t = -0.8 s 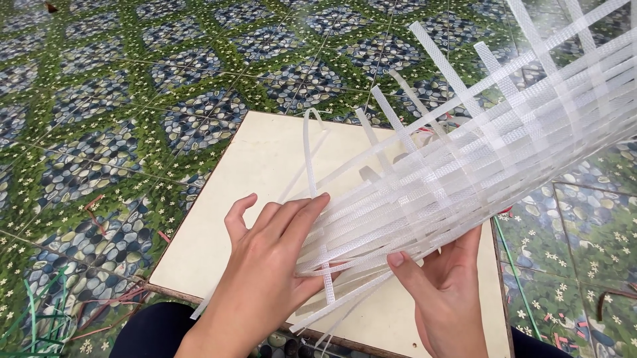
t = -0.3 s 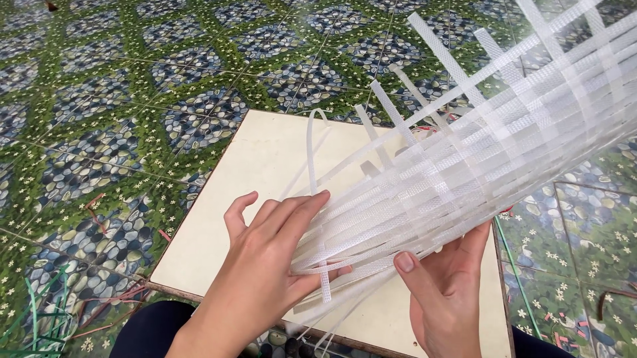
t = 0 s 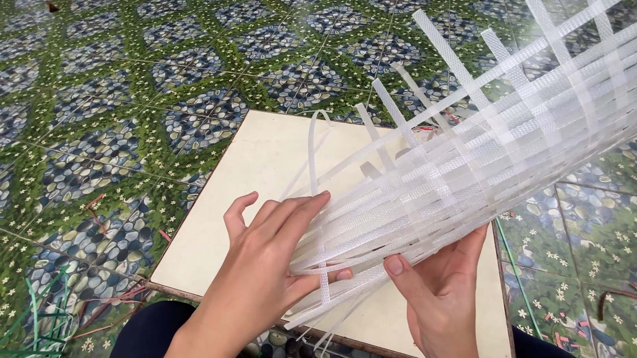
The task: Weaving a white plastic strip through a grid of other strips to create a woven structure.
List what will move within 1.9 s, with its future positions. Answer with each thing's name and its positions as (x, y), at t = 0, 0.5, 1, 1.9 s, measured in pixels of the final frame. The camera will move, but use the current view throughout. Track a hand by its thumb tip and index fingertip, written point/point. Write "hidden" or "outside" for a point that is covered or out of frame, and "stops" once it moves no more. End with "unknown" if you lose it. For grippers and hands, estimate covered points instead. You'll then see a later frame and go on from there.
left hand: (335, 277)/(328, 200) (350, 286)/(330, 201) (328, 294)/(332, 205) (342, 314)/(324, 198)
right hand: (392, 256)/(474, 184) (386, 261)/(463, 191) (386, 252)/(461, 185) (382, 253)/(457, 186)

